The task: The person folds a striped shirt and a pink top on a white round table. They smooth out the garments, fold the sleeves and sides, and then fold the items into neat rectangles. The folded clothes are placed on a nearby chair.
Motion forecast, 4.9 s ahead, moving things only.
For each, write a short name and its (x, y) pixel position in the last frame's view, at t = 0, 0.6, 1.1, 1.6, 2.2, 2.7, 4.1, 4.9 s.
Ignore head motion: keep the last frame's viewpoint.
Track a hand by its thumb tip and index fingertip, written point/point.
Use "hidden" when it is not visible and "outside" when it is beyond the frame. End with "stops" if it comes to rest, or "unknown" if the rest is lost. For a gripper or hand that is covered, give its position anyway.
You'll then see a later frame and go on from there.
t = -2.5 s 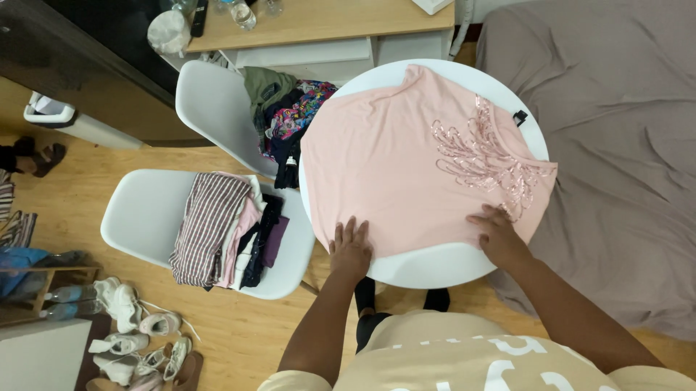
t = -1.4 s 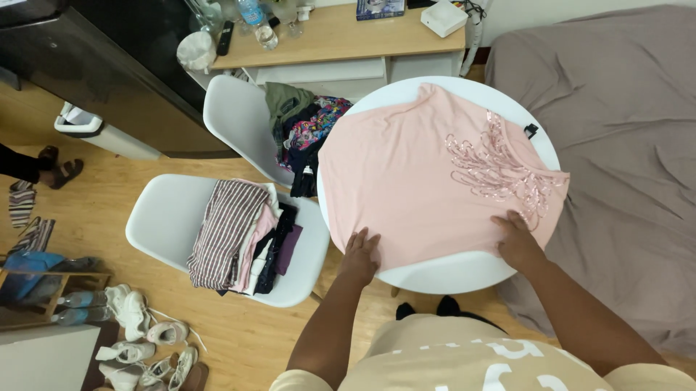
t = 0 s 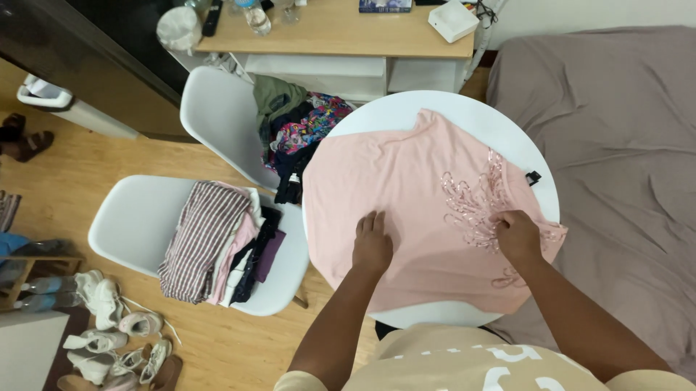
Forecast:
pink sequined top: (424, 217) (419, 205) (415, 205) (419, 219) (430, 203) (431, 198) (420, 185) (421, 187)
left hand: (386, 237)/(379, 214) (426, 202)/(413, 179) (427, 199)/(415, 176) (433, 206)/(414, 182) (428, 201)/(416, 177) (427, 202)/(415, 179) (326, 165)/(305, 158) (380, 244)/(361, 227)
right hand: (503, 225)/(496, 221) (482, 157)/(477, 153) (443, 142)/(443, 134) (446, 171)/(440, 165) (519, 99)/(523, 94) (455, 155)/(466, 135) (445, 139)/(453, 119) (450, 209)/(447, 187)

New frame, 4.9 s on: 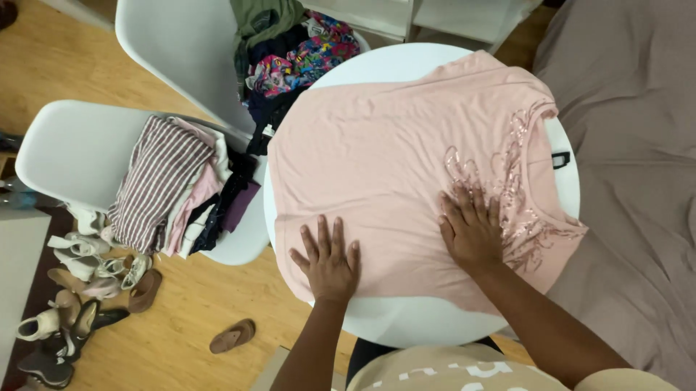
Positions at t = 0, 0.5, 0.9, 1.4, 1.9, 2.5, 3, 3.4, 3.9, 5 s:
pink sequined top: (415, 185) (420, 207) (419, 217) (413, 223) (418, 221) (449, 252) (461, 280) (467, 278) (464, 255) (454, 236)
left hand: (355, 244)/(338, 219) (357, 277)/(341, 248) (321, 291)/(296, 287) (306, 299)/(311, 293) (309, 318)/(311, 319) (325, 349)/(328, 346) (332, 385)/(339, 379) (320, 374)/(314, 354) (311, 318)/(316, 311) (325, 290)/(298, 278)
right hand: (444, 217)/(446, 191) (481, 265)/(498, 235) (495, 290)/(512, 265) (515, 308)/(551, 297) (537, 307)/(523, 294) (616, 329)/(642, 314) (636, 345)/(643, 335) (689, 323)/(692, 312) (658, 272)/(658, 267) (554, 254)/(570, 229)

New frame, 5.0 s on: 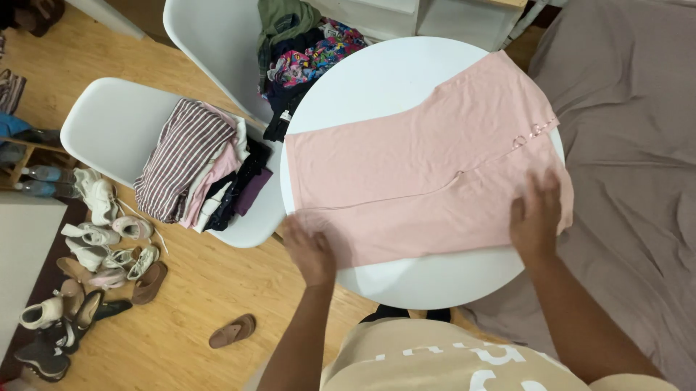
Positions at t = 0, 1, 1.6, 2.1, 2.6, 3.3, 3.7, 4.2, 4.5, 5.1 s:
pink sequined top: (433, 176) (426, 173) (430, 168) (432, 183) (439, 205) (449, 223) (427, 218) (414, 202) (408, 201) (408, 185)
left hand: (314, 231)/(290, 215) (339, 236)/(320, 213) (338, 237)/(321, 216) (364, 237)/(344, 214) (379, 268)/(352, 247) (341, 290)/(306, 271) (312, 295)/(279, 275) (318, 268)/(285, 245) (306, 252)/(276, 233) (319, 196)/(307, 178)
right hand: (522, 196)/(534, 171) (490, 207)/(504, 181) (490, 207)/(506, 178) (494, 195)/(505, 163) (500, 211)/(508, 174) (443, 236)/(450, 198) (422, 244)/(431, 208) (444, 237)/(463, 204) (442, 219)/(461, 188) (473, 154)/(468, 142)

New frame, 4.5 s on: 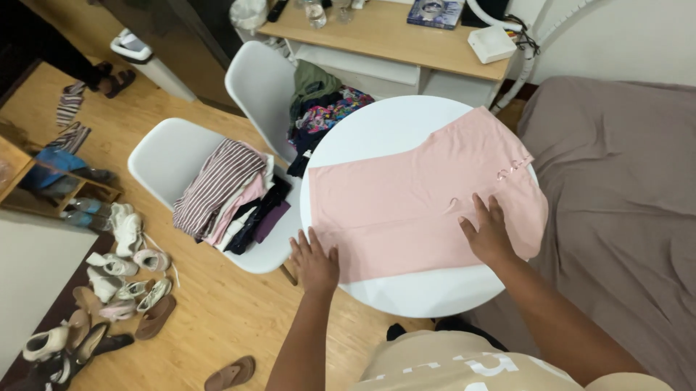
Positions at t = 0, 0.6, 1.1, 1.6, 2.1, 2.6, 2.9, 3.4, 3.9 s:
pink sequined top: (430, 204) (429, 192) (429, 187) (434, 189) (435, 190) (433, 195) (435, 200) (437, 213) (445, 212)
left hand: (335, 248)/(309, 229) (349, 200)/(339, 184) (331, 173)/(317, 169) (329, 160)/(302, 165) (329, 172)/(328, 167) (324, 188)/(317, 183) (325, 223)/(319, 220) (341, 240)/(325, 233) (331, 238)/(331, 234)
right hand: (460, 221)/(477, 195) (487, 167)/(482, 157) (486, 119)/(482, 107) (486, 115)/(511, 97) (493, 122)/(495, 117) (511, 140)/(516, 131) (545, 175)/(546, 169) (538, 204)/(535, 204) (559, 207)/(557, 211)

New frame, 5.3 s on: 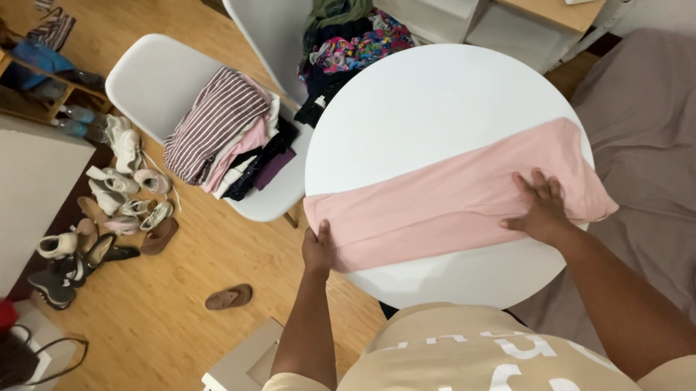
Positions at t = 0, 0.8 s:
pink sequined top: (457, 204) (424, 218)
left hand: (325, 221)/(325, 227) (276, 237)/(287, 242)
right hand: (502, 227)/(515, 178) (438, 239)/(430, 212)

